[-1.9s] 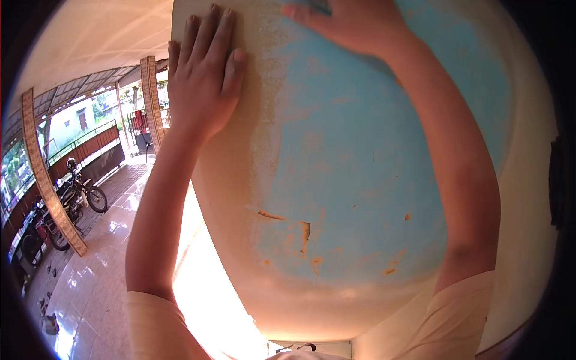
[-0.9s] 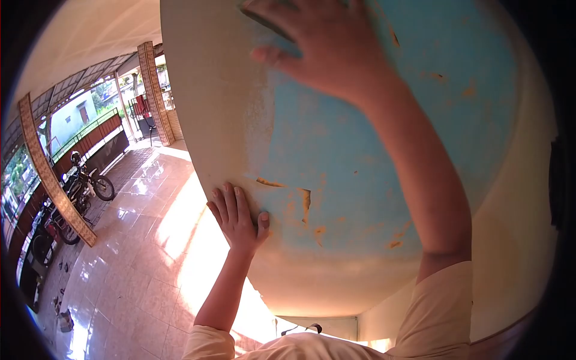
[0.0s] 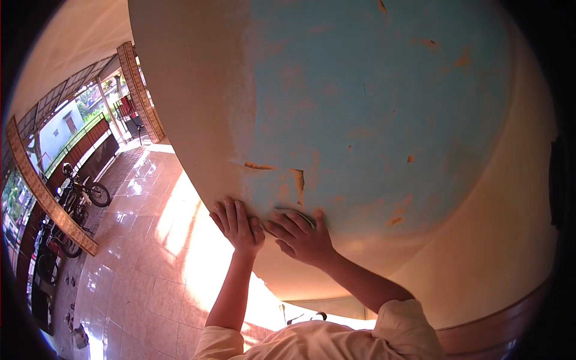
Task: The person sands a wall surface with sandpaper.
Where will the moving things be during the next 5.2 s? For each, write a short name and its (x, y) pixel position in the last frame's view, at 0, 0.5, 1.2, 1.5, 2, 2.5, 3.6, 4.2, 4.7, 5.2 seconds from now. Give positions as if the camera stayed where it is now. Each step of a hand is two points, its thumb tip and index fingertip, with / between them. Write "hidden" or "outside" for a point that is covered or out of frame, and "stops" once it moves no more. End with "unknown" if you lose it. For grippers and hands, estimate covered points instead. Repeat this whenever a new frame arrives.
folded sandpaper: (290, 221) (330, 212) (348, 242) (403, 200) (401, 211) (400, 220) (400, 219) (421, 214) (418, 215) (442, 177)
left hand: (255, 220)/(235, 200) (266, 225)/(243, 207) (335, 232)/(326, 211) (337, 231)/(326, 210) (370, 221)/(364, 197) (368, 221)/(363, 201) (368, 221)/(364, 203) (382, 213)/(377, 192) (404, 181)/(411, 162) (409, 182)/(405, 161)
right hand: (278, 242)/(267, 224) (307, 233)/(315, 214) (330, 254)/(332, 241) (377, 213)/(390, 194) (382, 224)/(394, 206) (378, 231)/(396, 214) (379, 229)/(396, 210) (401, 223)/(414, 208) (399, 223)/(414, 207) (422, 189)/(433, 169)

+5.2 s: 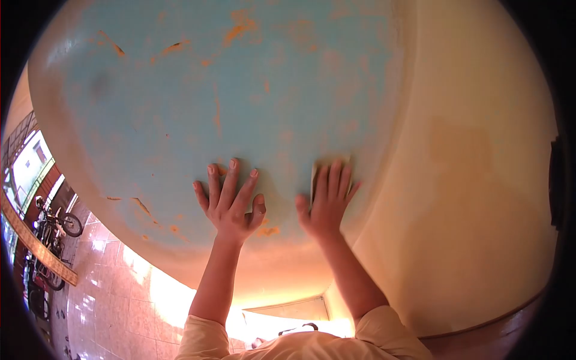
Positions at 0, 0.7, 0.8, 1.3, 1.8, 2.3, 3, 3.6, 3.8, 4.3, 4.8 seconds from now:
folded sandpaper: (328, 176) (298, 210) (297, 197) (317, 215) (344, 173) (354, 138) (342, 149) (335, 219) (354, 149) (345, 206) (348, 81)
left hand: (257, 192)/(251, 170) (253, 195)/(247, 169) (248, 193)/(238, 163) (240, 152)/(229, 115) (241, 152)/(233, 116) (247, 155)/(233, 119) stops
right hand: (297, 195)/(317, 168) (275, 226)/(287, 199) (273, 219)/(285, 190) (293, 229)/(310, 208) (315, 187)/(337, 163) (327, 156)/(345, 127) (314, 170)/(334, 141) (312, 232)/(328, 212) (323, 164)/(347, 134) (321, 219)/(341, 197) (303, 115)/(332, 71)

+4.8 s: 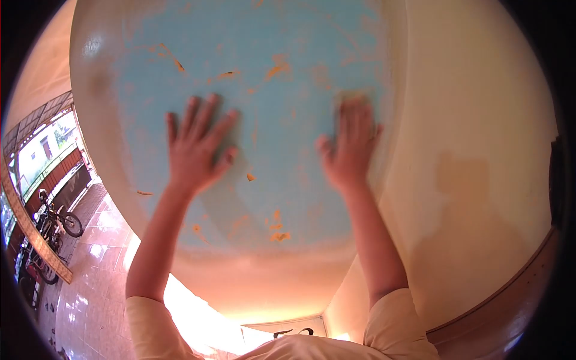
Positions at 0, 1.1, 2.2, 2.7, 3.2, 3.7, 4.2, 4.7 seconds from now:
folded sandpaper: (351, 112) (328, 104) (234, 137) (242, 74) (217, 93) (214, 92) (229, 41) (237, 81)
left hand: (230, 146)/(230, 110) (201, 119)/(189, 86) (181, 90)/(177, 55) (181, 66)/(172, 33) (176, 64)/(171, 32) (163, 64)/(163, 35) (154, 63)/(151, 40) (169, 63)/(162, 36)
right hand: (317, 137)/(339, 104) (305, 124)/(316, 90) (244, 163)/(226, 127) (246, 106)/(243, 60) (224, 123)/(211, 81) (221, 129)/(202, 98) (219, 70)/(216, 36) (235, 120)/(225, 84)

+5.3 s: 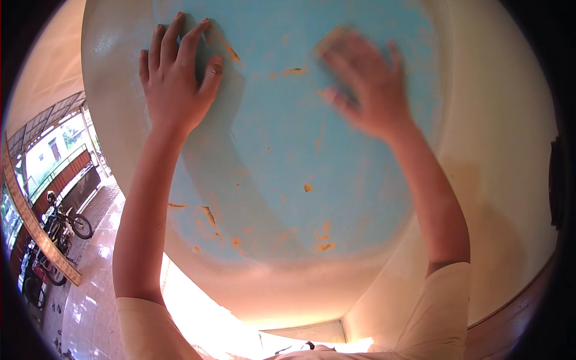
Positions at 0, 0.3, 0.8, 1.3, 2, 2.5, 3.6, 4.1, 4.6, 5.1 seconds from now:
folded sandpaper: (340, 56) (324, 102) (400, 61) (418, 77) (427, 83) (364, 105) outside (267, 9) outside outside
right hand: (328, 92)/(324, 55) (325, 127)/(320, 88) (375, 81)/(387, 47) (390, 87)/(410, 61) (404, 91)/(421, 68) (339, 143)/(346, 103) (295, 11)/outside (267, 59)/(248, 13) outside outside

